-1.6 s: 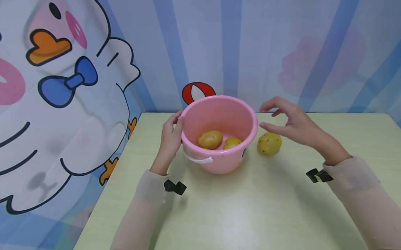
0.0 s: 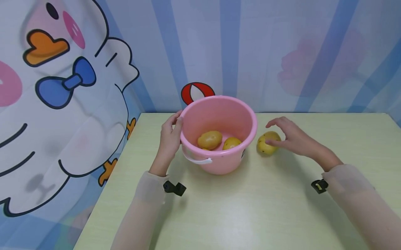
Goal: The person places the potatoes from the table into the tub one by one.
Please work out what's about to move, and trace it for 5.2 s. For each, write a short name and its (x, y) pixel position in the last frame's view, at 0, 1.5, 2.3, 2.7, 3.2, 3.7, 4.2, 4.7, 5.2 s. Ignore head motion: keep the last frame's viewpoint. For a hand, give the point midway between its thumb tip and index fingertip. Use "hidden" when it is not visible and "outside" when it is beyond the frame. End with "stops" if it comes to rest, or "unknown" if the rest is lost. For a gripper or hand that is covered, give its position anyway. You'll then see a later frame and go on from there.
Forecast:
yellow potato with dark spots: (268, 143) (267, 143) (268, 143) (267, 143) (268, 142) (270, 140) (271, 138) (275, 131) (279, 121)
right hand: (260, 135) (255, 142) (255, 142) (255, 143) (256, 142) (258, 141) (259, 139) (262, 133) (265, 124)

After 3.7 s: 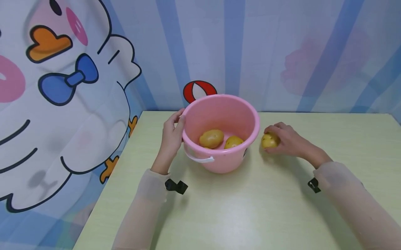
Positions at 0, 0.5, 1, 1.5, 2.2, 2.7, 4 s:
yellow potato with dark spots: (272, 140) (273, 138) (277, 131) (282, 121) (282, 111) (273, 108) (242, 119)
right hand: (260, 141) (261, 138) (264, 132) (268, 124) (267, 115) (259, 112) (242, 114)

